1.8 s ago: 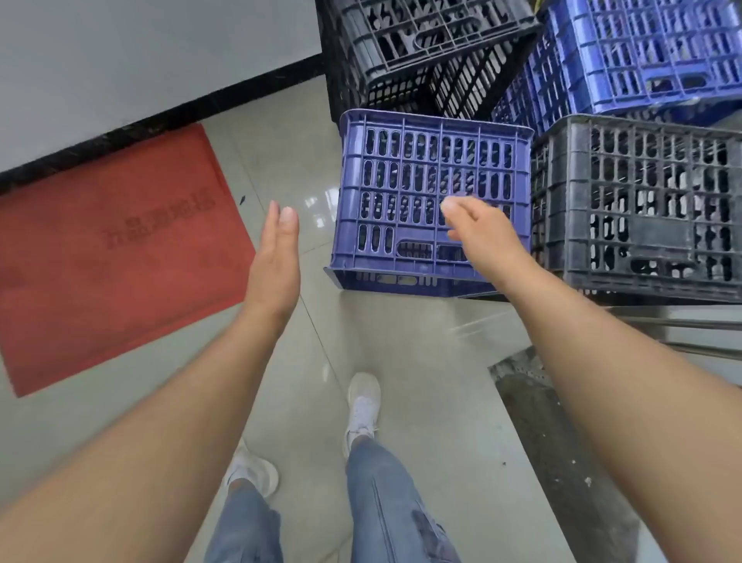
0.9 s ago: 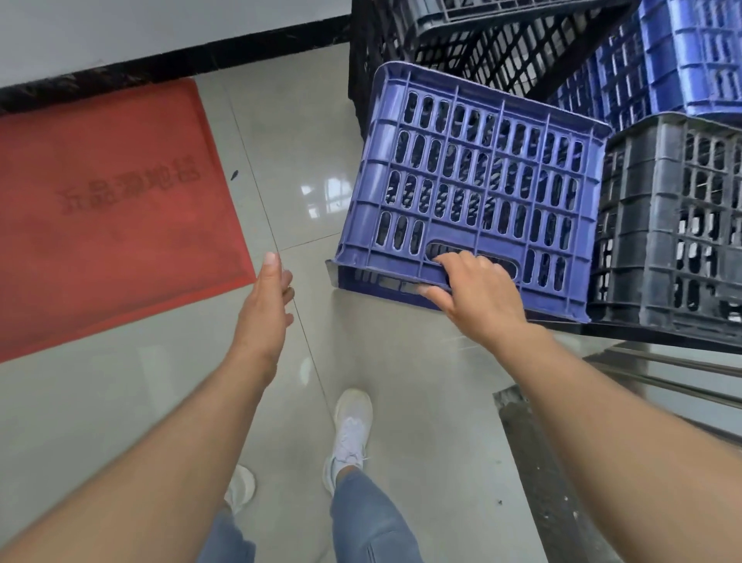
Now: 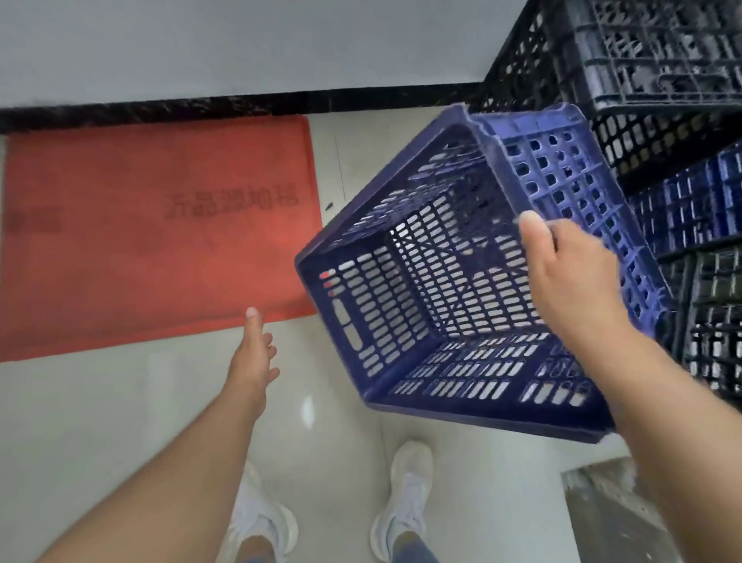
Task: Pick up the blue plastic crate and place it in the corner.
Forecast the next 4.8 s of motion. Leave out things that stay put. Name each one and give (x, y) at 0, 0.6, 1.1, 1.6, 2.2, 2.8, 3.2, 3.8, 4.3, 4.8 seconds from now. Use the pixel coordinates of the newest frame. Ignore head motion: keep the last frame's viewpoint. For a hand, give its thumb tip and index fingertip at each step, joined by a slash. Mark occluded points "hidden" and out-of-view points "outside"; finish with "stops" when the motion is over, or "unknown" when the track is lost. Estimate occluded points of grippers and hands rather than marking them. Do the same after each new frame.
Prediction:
dark blue plastic crate: (481, 273) (333, 292) (28, 250) outside outside outside outside outside outside outside
left hand: (250, 308)/(259, 314) (139, 312)/(154, 330) outside outside outside outside outside outside outside outside
right hand: (526, 209)/(535, 261) (503, 100)/(479, 194) (214, 68)/(210, 103) outside outside outside outside outside outside outside

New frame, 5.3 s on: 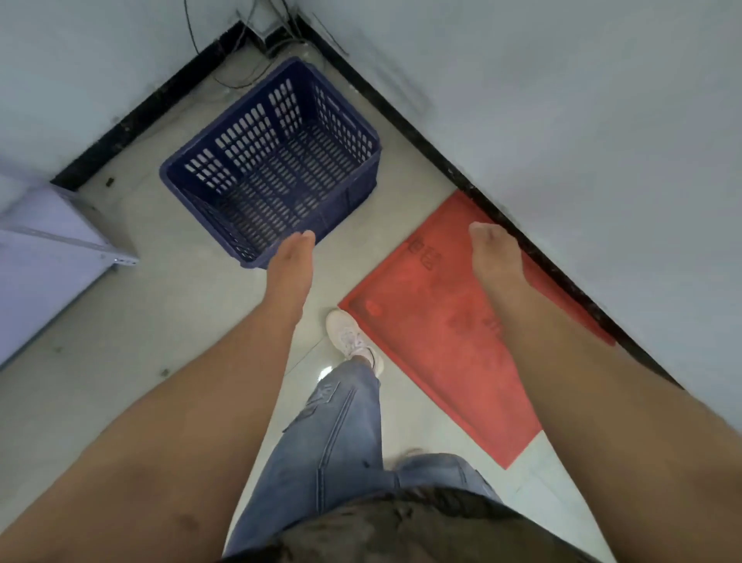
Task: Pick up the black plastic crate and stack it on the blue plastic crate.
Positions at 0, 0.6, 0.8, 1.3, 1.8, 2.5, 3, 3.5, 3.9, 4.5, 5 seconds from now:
left hand: (307, 236)/(317, 237) (541, 434)/(513, 396) (649, 489)/(610, 437) outside outside outside outside outside outside outside outside
right hand: (480, 229)/(467, 250) outside/(718, 528) outside outside outside outside outside outside outside outside outside

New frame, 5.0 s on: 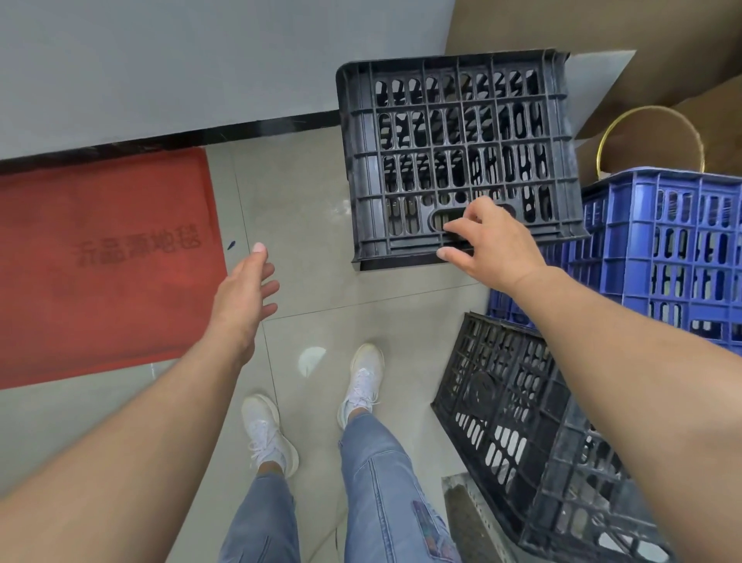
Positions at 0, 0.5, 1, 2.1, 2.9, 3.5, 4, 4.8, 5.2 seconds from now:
black plastic crate with chipped rim: (461, 157) (454, 159) (389, 189) (175, 249) (77, 255) (103, 256) (83, 259) outside outside
left hand: (256, 245)/(264, 250) (227, 247)/(239, 251) (125, 220)/(156, 226) outside outside outside outside outside outside
right hand: (438, 245)/(447, 221) (408, 238)/(422, 215) (309, 177)/(333, 184) outside/(8, 198) outside (106, 199)/(111, 207) (86, 216)/(80, 223) outside outside

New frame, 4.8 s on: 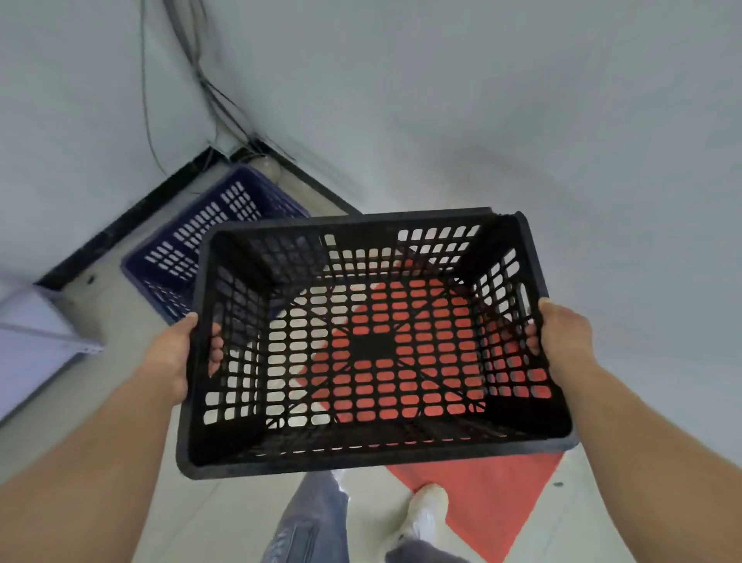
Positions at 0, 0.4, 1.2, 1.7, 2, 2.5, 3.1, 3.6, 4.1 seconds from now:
black plastic crate with chipped rim: (373, 345) (208, 266) (160, 189) (176, 201) (169, 208) (172, 204) stops
left hand: (198, 314)/(222, 330) outside/(27, 298) (3, 244)/(31, 240) (40, 250)/(65, 248) (26, 253)/(51, 251) (32, 252)/(60, 250) stops
right hand: (541, 303)/(526, 316) (348, 170)/(339, 187) (223, 86)/(225, 100) (235, 106)/(238, 118) (230, 113)/(235, 127) (233, 110)/(237, 123) stops

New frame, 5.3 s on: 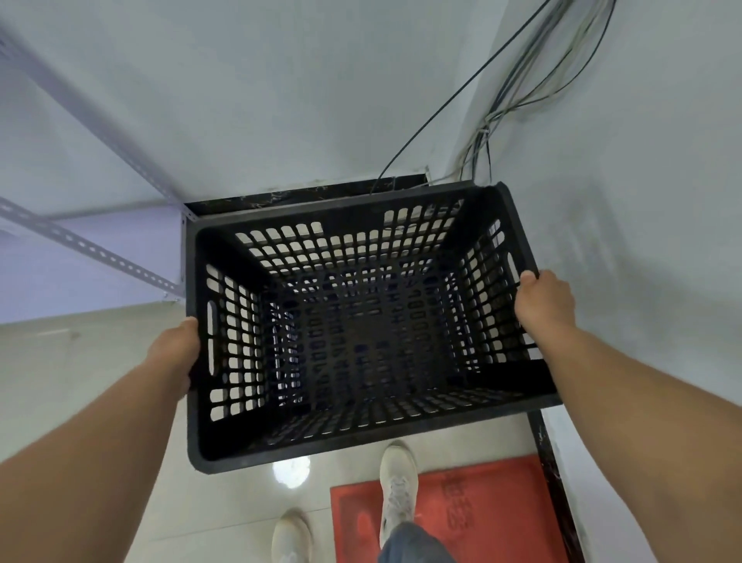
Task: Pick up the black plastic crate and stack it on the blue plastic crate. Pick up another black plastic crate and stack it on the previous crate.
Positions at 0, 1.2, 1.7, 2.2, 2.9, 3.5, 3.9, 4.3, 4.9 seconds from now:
black plastic crate with chipped rim: (365, 325) (377, 275) stops
left hand: (190, 315)/(208, 334) outside outside unknown
right hand: (532, 269)/(539, 281) outside outside unknown

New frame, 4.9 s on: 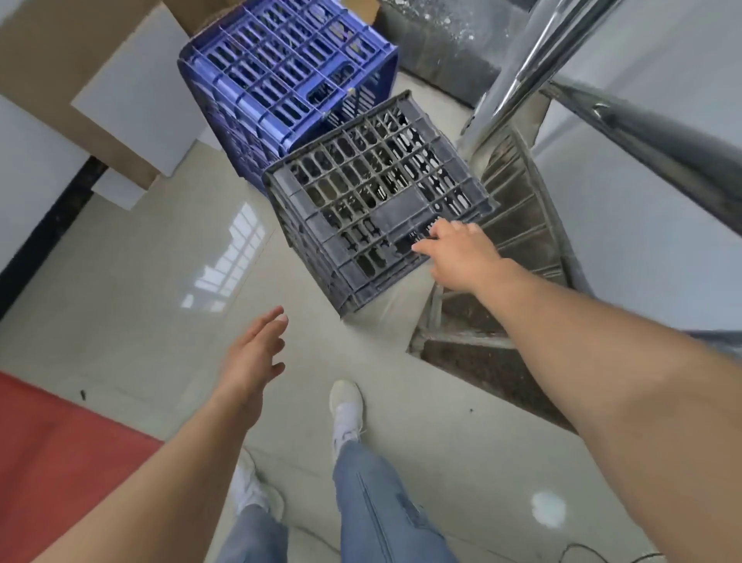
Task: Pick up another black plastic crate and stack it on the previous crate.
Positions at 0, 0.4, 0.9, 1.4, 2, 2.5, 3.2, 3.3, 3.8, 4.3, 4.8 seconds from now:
gray-black plastic crate: (377, 200) (375, 199) (370, 225) (317, 279) (187, 322) (101, 381) outside outside outside outside outside
left hand: (281, 316)/(283, 304) (267, 313)/(270, 309) (231, 322)/(238, 319) (9, 468)/(41, 453) outside outside outside outside outside outside outside
right hand: (438, 259)/(411, 240) (417, 267)/(398, 249) (362, 307)/(358, 281) (210, 361)/(229, 328) outside/(19, 397) outside outside outside outside outside outside

